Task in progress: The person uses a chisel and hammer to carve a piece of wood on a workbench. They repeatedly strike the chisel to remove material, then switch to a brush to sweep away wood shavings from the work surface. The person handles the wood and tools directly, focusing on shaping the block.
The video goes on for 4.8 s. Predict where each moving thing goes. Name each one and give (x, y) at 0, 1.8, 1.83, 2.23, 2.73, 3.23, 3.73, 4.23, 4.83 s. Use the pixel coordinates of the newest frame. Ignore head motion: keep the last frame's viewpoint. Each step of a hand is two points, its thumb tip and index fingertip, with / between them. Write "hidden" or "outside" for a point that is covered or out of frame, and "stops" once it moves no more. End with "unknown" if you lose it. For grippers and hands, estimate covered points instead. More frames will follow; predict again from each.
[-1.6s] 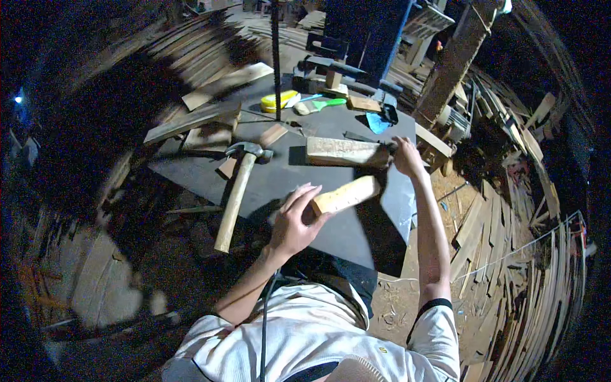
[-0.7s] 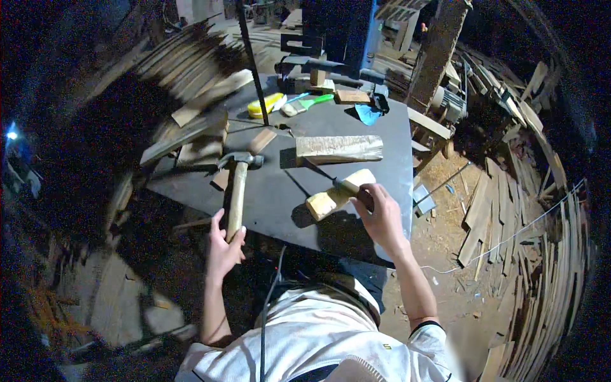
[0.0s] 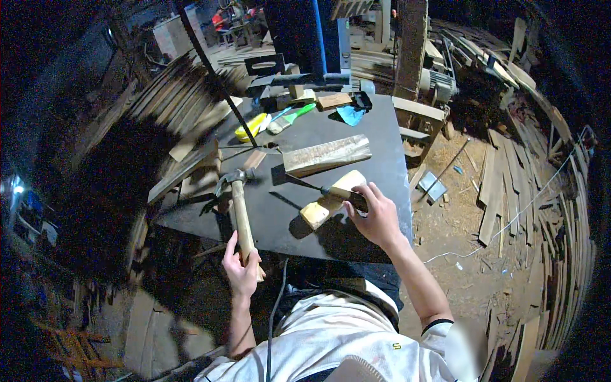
claw hammer with wooden handle: (242, 215) (425, 230) (424, 230) (400, 230) (394, 232) (390, 233) (395, 230) (406, 231) (414, 232)
chisel with wooden handle: (329, 190) (344, 204) (344, 204) (339, 207) (362, 198) (361, 198) (362, 193) stops
pale yellow wood block: (332, 200) (341, 193) (340, 193) (330, 192) (349, 200) stops
left hand: (257, 251)/(239, 229) (325, 223)/(322, 184) (323, 223)/(322, 184) (322, 221)/(310, 182) (351, 239)/(335, 198) (349, 238)/(348, 210) (352, 243)/(350, 214) (357, 244)/(354, 211) (365, 234)/(383, 214)
right hand: (350, 203)/(357, 191) (408, 230)/(407, 219) (405, 228)/(404, 218) (381, 237)/(376, 225) (378, 245)/(375, 220) (377, 245)/(372, 217) (381, 245)/(374, 216) (391, 246)/(378, 225) (395, 253)/(384, 223)

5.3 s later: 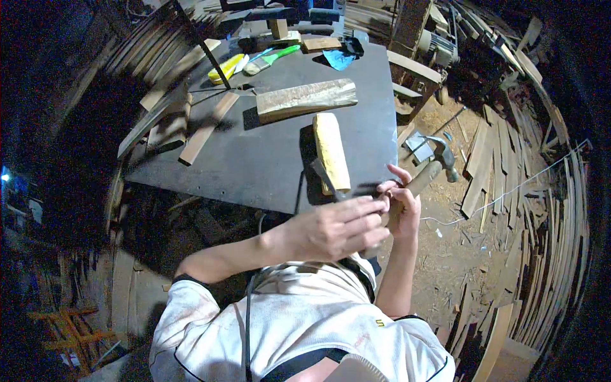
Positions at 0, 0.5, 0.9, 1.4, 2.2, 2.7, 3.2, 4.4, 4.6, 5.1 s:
claw hammer with wooden handle: (412, 189) (407, 186) (407, 188) (407, 187) (403, 185) (401, 184) (402, 184) (395, 183) (435, 209) (446, 215)
chisel with wooden handle: (341, 198) (353, 201) (337, 204) (343, 207) (346, 203) (351, 200) (351, 201) (323, 208) (336, 198) (338, 187)
left hand: (365, 242)/(385, 228) (371, 256)/(391, 244) (369, 243)/(370, 234) (379, 265)/(362, 252) (381, 263)/(367, 236) (382, 265)/(382, 242) (378, 271)/(370, 250) (368, 230)/(345, 224) (378, 245)/(363, 234) (377, 219)/(365, 204)
right hand: (395, 190)/(389, 166) (388, 189)/(381, 172) (389, 188)/(382, 173) (389, 189)/(381, 174) (380, 190)/(373, 175) (379, 192)/(370, 177) (378, 192)/(370, 176) (368, 200)/(362, 167) (398, 213)/(399, 190) (435, 222)/(420, 208)

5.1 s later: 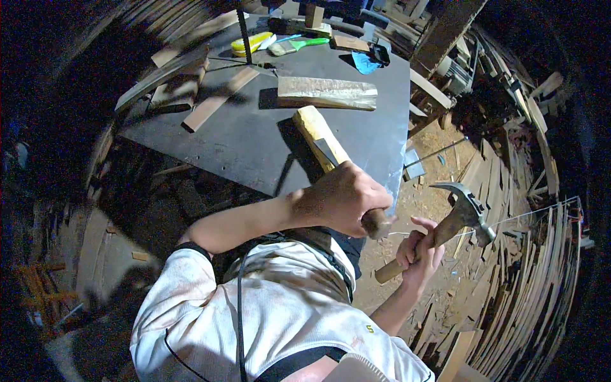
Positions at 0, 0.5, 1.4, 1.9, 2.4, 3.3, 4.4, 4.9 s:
claw hammer with wooden handle: (441, 234) (440, 253) (457, 298) (432, 274) (416, 251) (459, 285) (433, 282) (428, 263)
chisel with wooden handle: (349, 186) (359, 175) (357, 171) (350, 170) (340, 156) (347, 172) (353, 167) (343, 151)
left hand: (379, 225)/(371, 208) (395, 205)/(383, 193) (386, 204)/(385, 187) (380, 197)/(377, 186) (374, 182)/(370, 174) (380, 203)/(374, 195) (380, 199)/(379, 186) (371, 179)/(370, 170)
right hand: (431, 238)/(417, 222) (433, 261)/(422, 239) (438, 279)/(431, 267) (414, 268)/(410, 261) (404, 249)/(403, 243) (454, 298)/(457, 264) (425, 284)/(416, 271) (406, 255)/(404, 249)

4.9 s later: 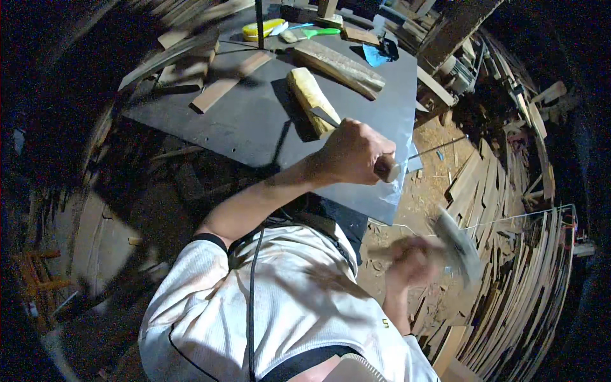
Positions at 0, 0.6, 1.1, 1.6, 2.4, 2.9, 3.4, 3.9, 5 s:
claw hammer with wooden handle: (432, 252) (428, 233) (454, 255) (429, 231) (418, 223) (405, 224) (391, 216) (383, 212) (381, 209)
chisel with wooden handle: (353, 140) (337, 129) (349, 149) (347, 139) (318, 114) (301, 129) (317, 178) (316, 178) (355, 186)
pale yellow wood block: (314, 103) (314, 103) (314, 103) (314, 103) (314, 103) (311, 96) (328, 140) (328, 139) (335, 134)
left hand: (379, 168)/(378, 160) (365, 153)/(363, 146) (375, 175)/(373, 166) (377, 166)/(374, 153) (347, 130)/(349, 118) (315, 134)/(329, 118) (340, 181)/(347, 163) (339, 184)/(350, 163) (383, 225)/(379, 214)
right hand: (411, 243)/(409, 238) (423, 235)/(418, 225) (452, 264)/(446, 240) (418, 232)/(409, 225) (419, 220)/(409, 221) (404, 219)/(394, 222) (391, 211)/(381, 216) (383, 203)/(374, 209) (378, 207)/(376, 203)

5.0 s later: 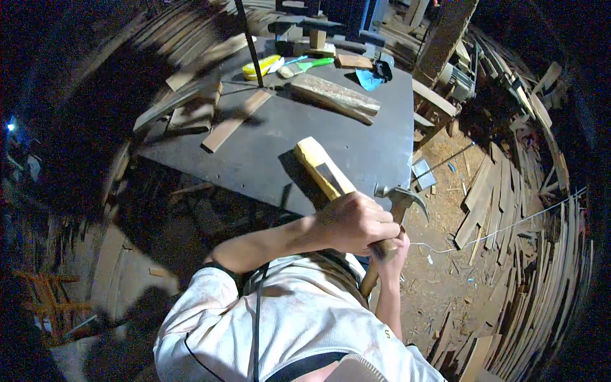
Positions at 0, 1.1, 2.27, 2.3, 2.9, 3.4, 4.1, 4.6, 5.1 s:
claw hammer with wooden handle: (389, 229) (474, 307) (451, 268) (452, 268) (441, 278) (428, 262) (470, 282) (441, 260) (433, 253)
chisel with wooden handle: (355, 210) (372, 192) (367, 190) (367, 190) (364, 190) (351, 177) (354, 166) (346, 166) (335, 153)
pale yellow wood block: (325, 171) (325, 171) (325, 171) (325, 171) (325, 171) (325, 171) (325, 171) (325, 171) (290, 128)
left hand: (386, 245)/(380, 234) (408, 214)/(402, 203) (399, 210)/(390, 203) (401, 209)/(390, 203) (396, 209)/(395, 199) (385, 196)/(380, 187) (388, 182)/(383, 173) (378, 177)/(372, 172) (365, 169)/(362, 162)
right hand: (385, 228)/(383, 225) (489, 330)/(486, 305) (445, 277)/(445, 257) (445, 276)/(444, 256) (431, 278)/(431, 268) (413, 260)/(411, 257) (474, 275)/(465, 256) (422, 246)/(418, 238) (407, 234)/(401, 229)

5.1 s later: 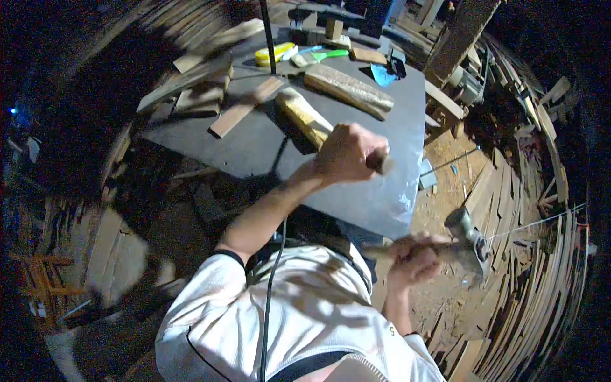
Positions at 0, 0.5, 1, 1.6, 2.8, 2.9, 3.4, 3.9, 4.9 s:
claw hammer with wooden handle: (439, 252) (409, 218) (405, 216) (410, 214) (426, 246) (447, 280) (493, 281) (441, 246) (445, 268)
chisel with wooden handle: (347, 146) (331, 128) (284, 115) (348, 204) (356, 169) (356, 166) (360, 167) (358, 167) (340, 156)
pale yellow wood block: (306, 118) (294, 103) (294, 102) (322, 162) stops
left hand: (376, 164)/(374, 158) (361, 151)/(358, 142) (307, 133)/(314, 112) (376, 230)/(372, 225) (403, 180)/(389, 179) (402, 179)/(388, 177) (404, 176)/(391, 172) (398, 180)/(390, 170) (386, 167)/(370, 166)
right hand: (416, 232)/(409, 227) (405, 213)/(398, 217) (412, 205)/(399, 214) (416, 205)/(403, 216) (411, 249)/(413, 251) (438, 274)/(432, 268) (504, 288)/(502, 268) (442, 263)/(432, 255) (422, 254)/(417, 249)

